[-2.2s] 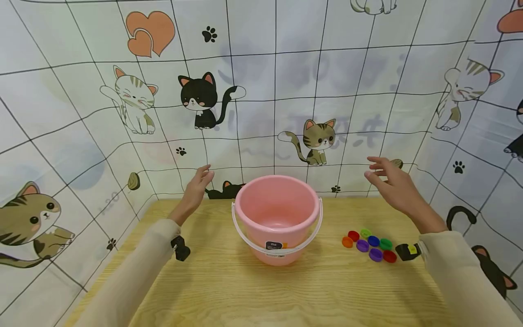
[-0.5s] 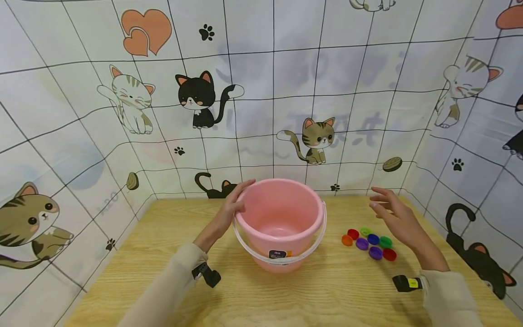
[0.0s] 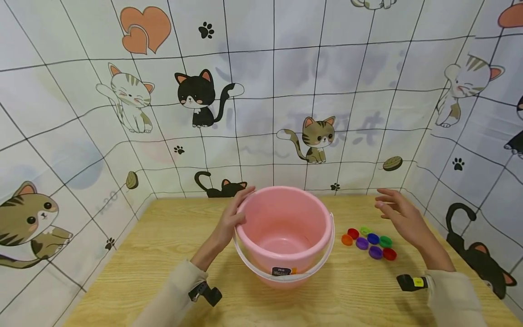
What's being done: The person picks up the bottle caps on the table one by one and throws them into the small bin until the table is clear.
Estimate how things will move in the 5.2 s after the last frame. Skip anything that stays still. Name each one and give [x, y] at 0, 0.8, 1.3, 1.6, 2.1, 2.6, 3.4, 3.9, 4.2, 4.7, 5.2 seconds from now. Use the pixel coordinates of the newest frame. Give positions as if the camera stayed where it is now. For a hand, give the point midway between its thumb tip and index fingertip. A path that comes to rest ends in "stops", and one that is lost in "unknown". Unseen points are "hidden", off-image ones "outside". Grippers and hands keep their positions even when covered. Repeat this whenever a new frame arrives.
green bottle cap: [385, 242] [385, 242] [385, 242] [385, 242] [384, 240] [384, 240] [385, 239] [386, 237] [387, 237] [388, 234] [385, 230]
left hand: [253, 203] [252, 210] stops
right hand: [381, 197] [386, 214] [387, 234] [387, 238] [385, 239] [386, 239] [387, 237] [388, 236] [388, 236] [389, 235] [385, 230]

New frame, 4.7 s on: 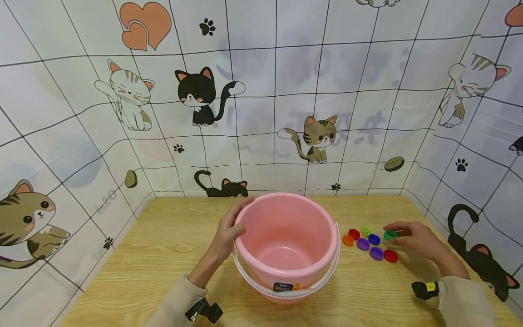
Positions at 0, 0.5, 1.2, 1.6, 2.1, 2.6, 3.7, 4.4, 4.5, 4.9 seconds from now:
green bottle cap: [390, 235] [387, 232] [384, 230] [381, 229] [379, 228] [379, 227] [374, 225] [371, 226] [370, 226] [366, 223]
right hand: [390, 236] [387, 231] [384, 231] [382, 231] [380, 230] [380, 229] [375, 228] [372, 229] [371, 228] [367, 224]

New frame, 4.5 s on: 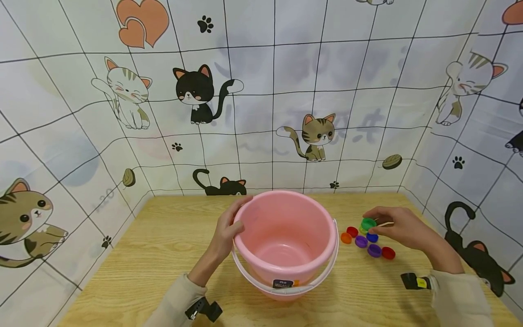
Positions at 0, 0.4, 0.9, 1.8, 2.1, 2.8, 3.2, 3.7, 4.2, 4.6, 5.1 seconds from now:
green bottle cap: [369, 223] [364, 220] [361, 220] [358, 219] [357, 218] [353, 217] [348, 215] [340, 207] [327, 199] [319, 194] [305, 189]
right hand: [369, 225] [366, 221] [363, 220] [360, 220] [359, 219] [354, 218] [349, 217] [341, 207] [328, 201] [320, 197] [307, 192]

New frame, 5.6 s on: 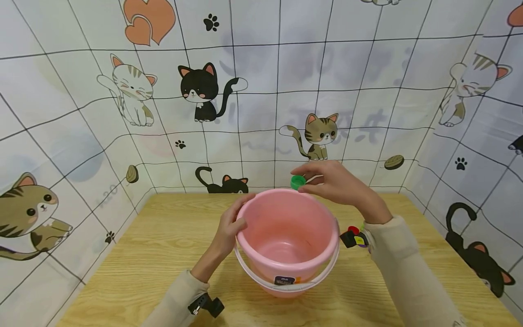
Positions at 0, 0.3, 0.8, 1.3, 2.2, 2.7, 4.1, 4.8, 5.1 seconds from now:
green bottle cap: [298, 183] [297, 180] [292, 181] [289, 183] [289, 184] hidden [284, 249] stops
right hand: [300, 184] [299, 183] [294, 182] [290, 184] [291, 187] [291, 186] [338, 201] [358, 219] [366, 224]

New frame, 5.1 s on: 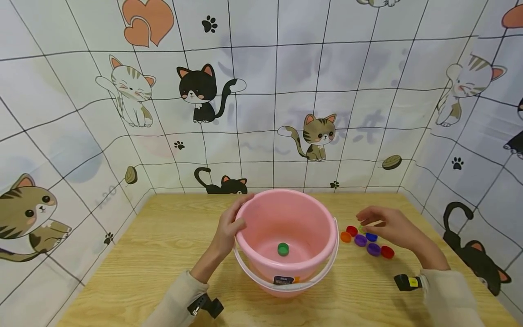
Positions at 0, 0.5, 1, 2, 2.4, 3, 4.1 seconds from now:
right hand: [364, 224] [369, 232] [377, 237] [386, 243] [388, 247] stops

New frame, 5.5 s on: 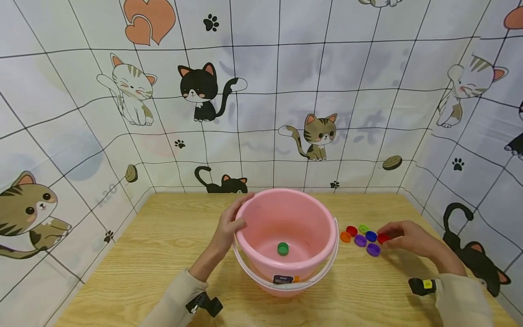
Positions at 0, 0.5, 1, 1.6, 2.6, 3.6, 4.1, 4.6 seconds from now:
red bottle cap: [383, 238] [381, 235] [379, 234] [377, 233] [371, 230] [358, 227] [345, 219] [335, 209]
right hand: [384, 241] [381, 238] [380, 236] [377, 236] [373, 232] [359, 230] [345, 222] [336, 212]

